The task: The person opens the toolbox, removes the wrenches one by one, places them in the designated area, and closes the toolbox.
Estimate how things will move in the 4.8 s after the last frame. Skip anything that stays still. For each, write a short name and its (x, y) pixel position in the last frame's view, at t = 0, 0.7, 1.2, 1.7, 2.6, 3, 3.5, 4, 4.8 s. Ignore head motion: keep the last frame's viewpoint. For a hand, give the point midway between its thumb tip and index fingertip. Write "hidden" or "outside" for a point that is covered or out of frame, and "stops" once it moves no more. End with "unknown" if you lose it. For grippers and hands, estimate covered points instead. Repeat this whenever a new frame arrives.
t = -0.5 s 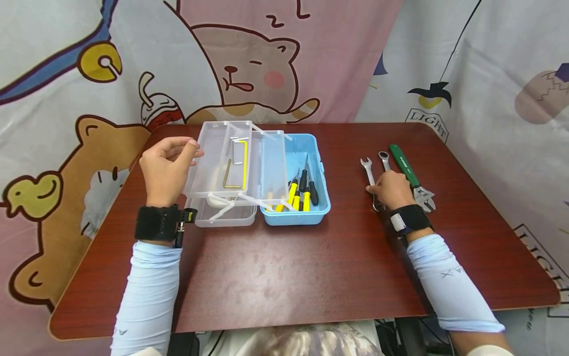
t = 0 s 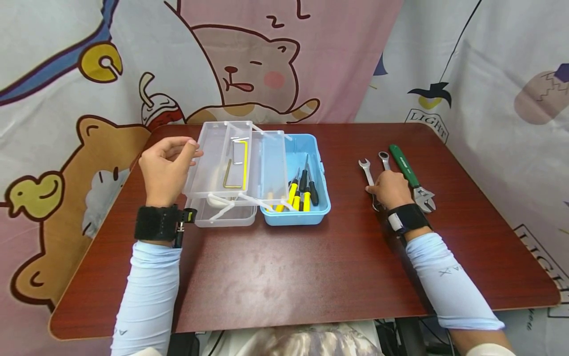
left hand: (189, 140) (176, 138) (166, 141) (183, 162) (190, 189) (190, 189) (189, 186) (187, 177) (188, 161)
right hand: (373, 193) (373, 194) (373, 194) (373, 194) (373, 194) (373, 194) (374, 194) (372, 190) (328, 178)

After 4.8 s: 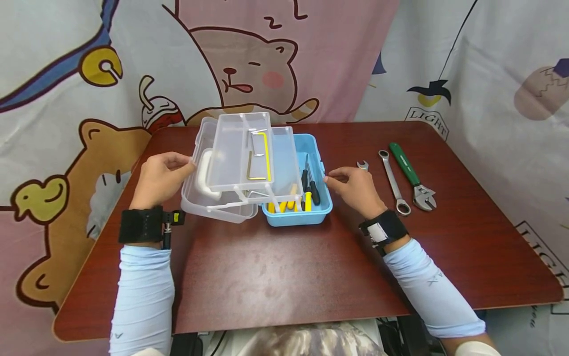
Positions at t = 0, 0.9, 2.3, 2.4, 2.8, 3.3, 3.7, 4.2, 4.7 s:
blue toolbox with clear lid: (262, 173) (269, 169) (285, 167) (286, 167) (288, 167) stops
left hand: (188, 163) (208, 146) (275, 172) (277, 173) (285, 183) (287, 189) (289, 190) (290, 190) (277, 176)

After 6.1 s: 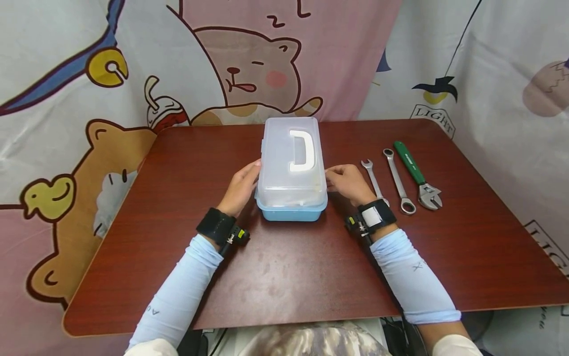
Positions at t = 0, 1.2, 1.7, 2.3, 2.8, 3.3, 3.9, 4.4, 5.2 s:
right hand: (324, 172) (332, 169) (339, 170) (329, 170) (330, 169) (334, 161) (333, 154) (329, 154) (328, 161)

